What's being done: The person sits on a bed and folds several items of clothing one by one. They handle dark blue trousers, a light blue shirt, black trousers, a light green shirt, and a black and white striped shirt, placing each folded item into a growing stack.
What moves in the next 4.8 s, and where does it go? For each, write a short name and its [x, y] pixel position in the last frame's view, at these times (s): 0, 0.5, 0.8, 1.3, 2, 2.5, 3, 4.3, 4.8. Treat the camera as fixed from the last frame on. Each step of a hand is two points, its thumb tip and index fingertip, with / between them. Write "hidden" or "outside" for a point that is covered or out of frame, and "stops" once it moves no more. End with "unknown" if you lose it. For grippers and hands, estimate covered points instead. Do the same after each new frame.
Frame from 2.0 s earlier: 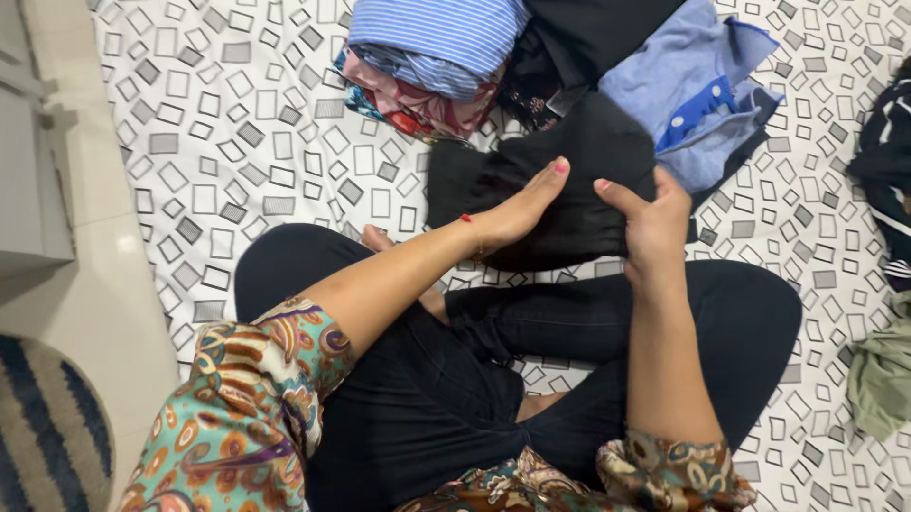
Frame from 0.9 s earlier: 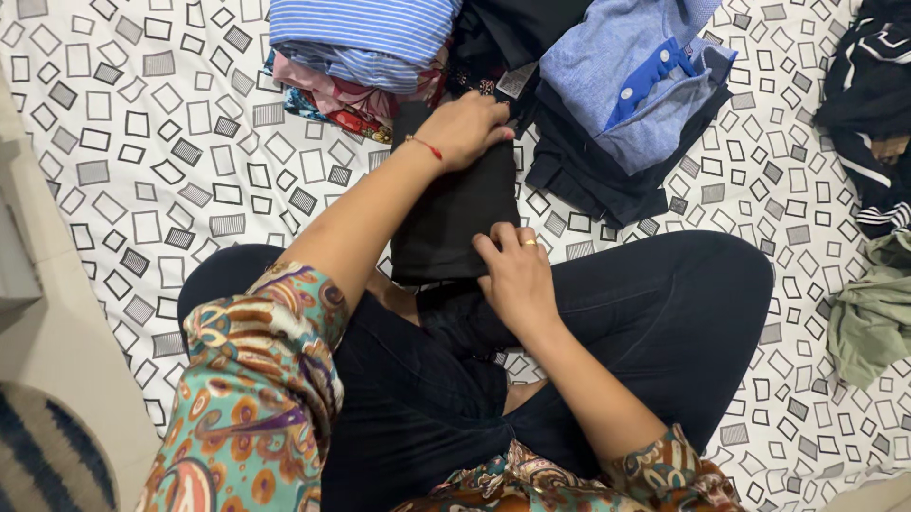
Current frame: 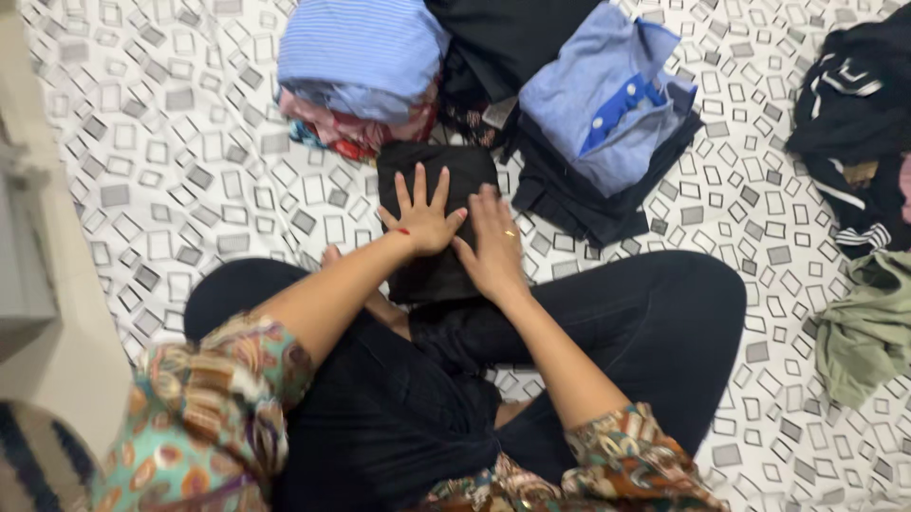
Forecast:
folded black trousers: [438, 220] [455, 222] [539, 74] outside outside [511, 0] stops
light green printed T-shirt: [864, 330] [864, 330] [864, 330] [864, 330] [864, 330] outside [701, 147] [434, 152] [360, 217]
left hand: [467, 214]/[438, 169] [461, 192]/[455, 211] [552, 24]/outside [576, 27]/outside [600, 48]/outside [685, 207]/[689, 188] [572, 125]/[587, 46] [330, 44]/[329, 39] [309, 56]/[347, 77]
right hand: [458, 242]/[490, 195] [483, 221]/[473, 225] [584, 103]/[565, 90] outside [654, 33]/[677, 0] [882, 289]/outside [694, 159]/[650, 110] [566, 196]/[545, 204] [487, 173]/[474, 130]

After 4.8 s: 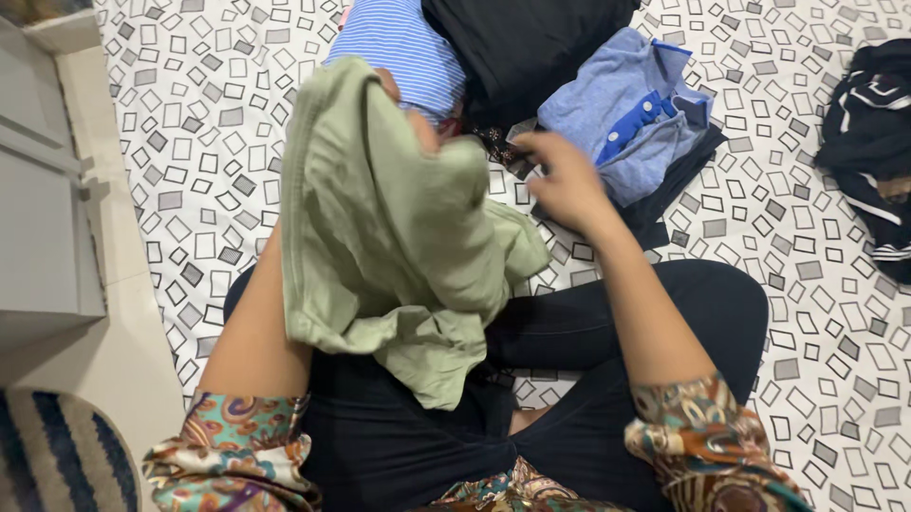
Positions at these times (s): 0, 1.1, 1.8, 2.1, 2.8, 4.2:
light green printed T-shirt: [399, 235] [467, 244] [508, 214] [494, 200] [567, 203] [518, 193]
left hand: [355, 96]/[387, 111] [321, 135]/[344, 120] [376, 159]/[359, 158] [323, 153]/[326, 140] [296, 31]/outside [450, 323]/[445, 279]
right hand: [515, 191]/[502, 151] [569, 304]/[597, 275] [678, 185]/[660, 186] [709, 257]/[695, 219] [848, 88]/[823, 89] [649, 271]/[711, 257]

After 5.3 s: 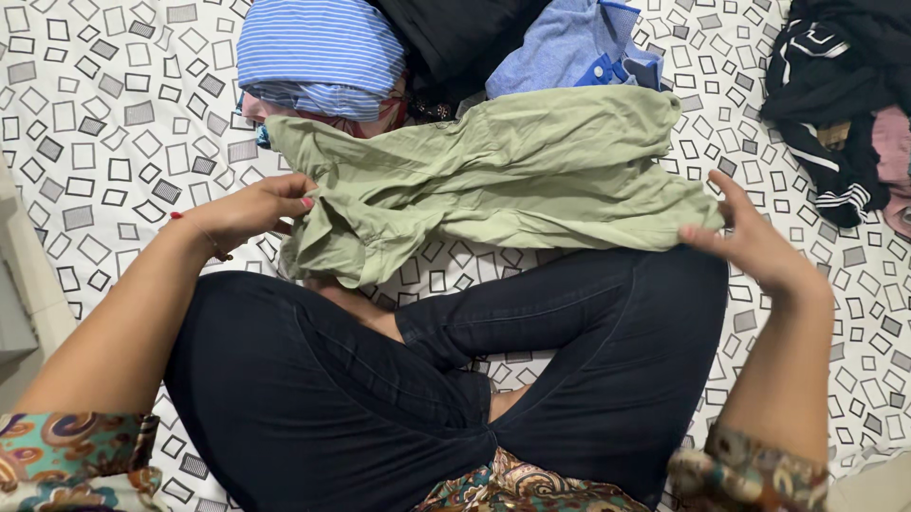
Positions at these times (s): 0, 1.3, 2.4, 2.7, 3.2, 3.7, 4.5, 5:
light green printed T-shirt: [484, 182] [466, 167] [401, 176] [411, 172] [413, 165] [402, 168] [340, 198] [375, 199]
left hand: [313, 205]/[321, 210] [588, 226]/[631, 182] [452, 147]/[451, 151] [442, 138]/[423, 118] [497, 91]/[489, 93] [470, 171]/[461, 160] [293, 166]/[281, 163] [330, 169]/[332, 186]
right hand: [678, 234]/[701, 187] [643, 181]/[651, 144] [427, 215]/[440, 177] [517, 177]/[545, 179] [521, 197]/[535, 181] [495, 184]/[513, 159] [346, 197]/[372, 178] [382, 156]/[387, 173]

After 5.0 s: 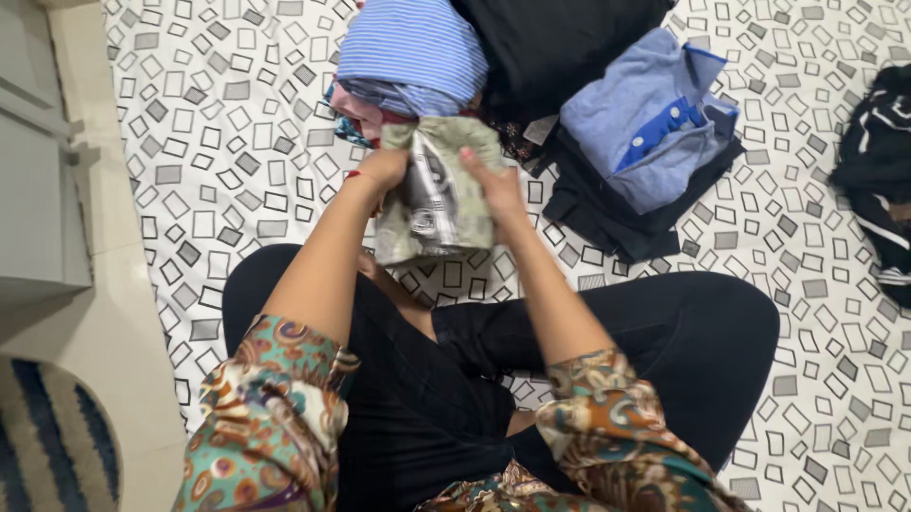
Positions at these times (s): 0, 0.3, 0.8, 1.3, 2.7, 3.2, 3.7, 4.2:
light green printed T-shirt: [438, 192] [517, 224] [520, 217] [517, 232] [707, 104] [713, 101] [689, 120] [689, 120]
black and white striped shirt: [877, 178] [877, 178] [877, 178] [877, 178] [877, 178] [877, 178] [849, 187] [844, 266]
left hand: [404, 156]/[400, 173] [485, 147]/[471, 146] [515, 128]/[503, 141] [510, 226]/[508, 198] [694, 144]/[722, 82] [778, 180]/[795, 154] [815, 276]/[838, 260] [871, 258]/[906, 210]
right hand: [466, 152]/[462, 170] [518, 172]/[522, 185] [543, 241]/[554, 193] [561, 223]/[555, 223] [698, 111]/[732, 79] [846, 200]/[852, 194] [851, 270]/[898, 268] [802, 293]/[804, 270]

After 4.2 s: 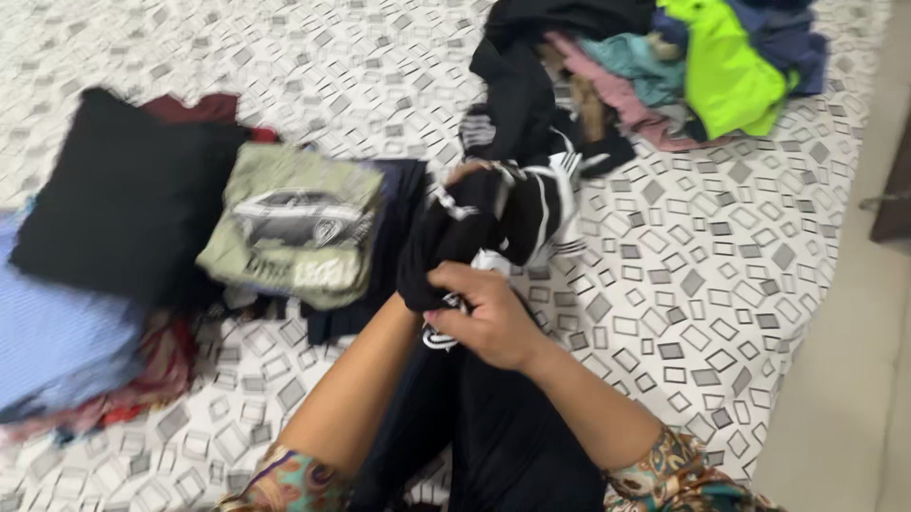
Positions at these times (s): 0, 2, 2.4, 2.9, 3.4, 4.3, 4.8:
black and white striped shirt: [491, 228] [143, 417] [163, 413] [47, 500] outside outside [161, 445]
left hand: [489, 217]/[480, 160] [28, 399]/[43, 424] [5, 404]/outside outside outside outside outside
right hand: [436, 314]/[431, 288] [99, 299]/[74, 266] [225, 398]/[230, 345] [347, 445]/[327, 390] [213, 225]/[187, 163] [412, 388]/[409, 359] [356, 321]/[350, 294]

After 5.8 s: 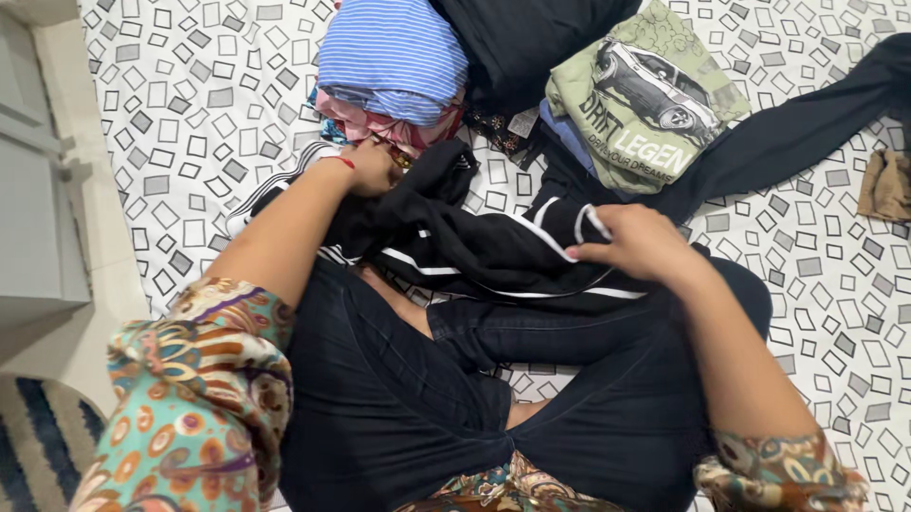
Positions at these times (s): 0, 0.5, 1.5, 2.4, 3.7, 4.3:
folded black trousers: [530, 40] [530, 40] [530, 40] [530, 40] outside outside
light green printed T-shirt: [645, 100] [645, 100] [712, 86] outside outside outside
black and white striped shirt: [448, 235] [463, 221] [440, 221] stops
stack of light blue polo shirt and dark trousers: [569, 149] [569, 149] [600, 90] [746, 99] [790, 72] [790, 72]
stack of dark and maroon folded clothes: [505, 131] [505, 131] [505, 131] [505, 131] [589, 104] [627, 39]
left hand: [392, 190]/[398, 183] [329, 124]/[307, 101] [627, 140]/[614, 132] [728, 44]/[717, 48] [530, 41]/[543, 57] outside
right hand: [574, 255]/[588, 227] [586, 218]/[608, 219] [720, 119]/[707, 115] [845, 45]/[822, 50] outside/[623, 7] outside

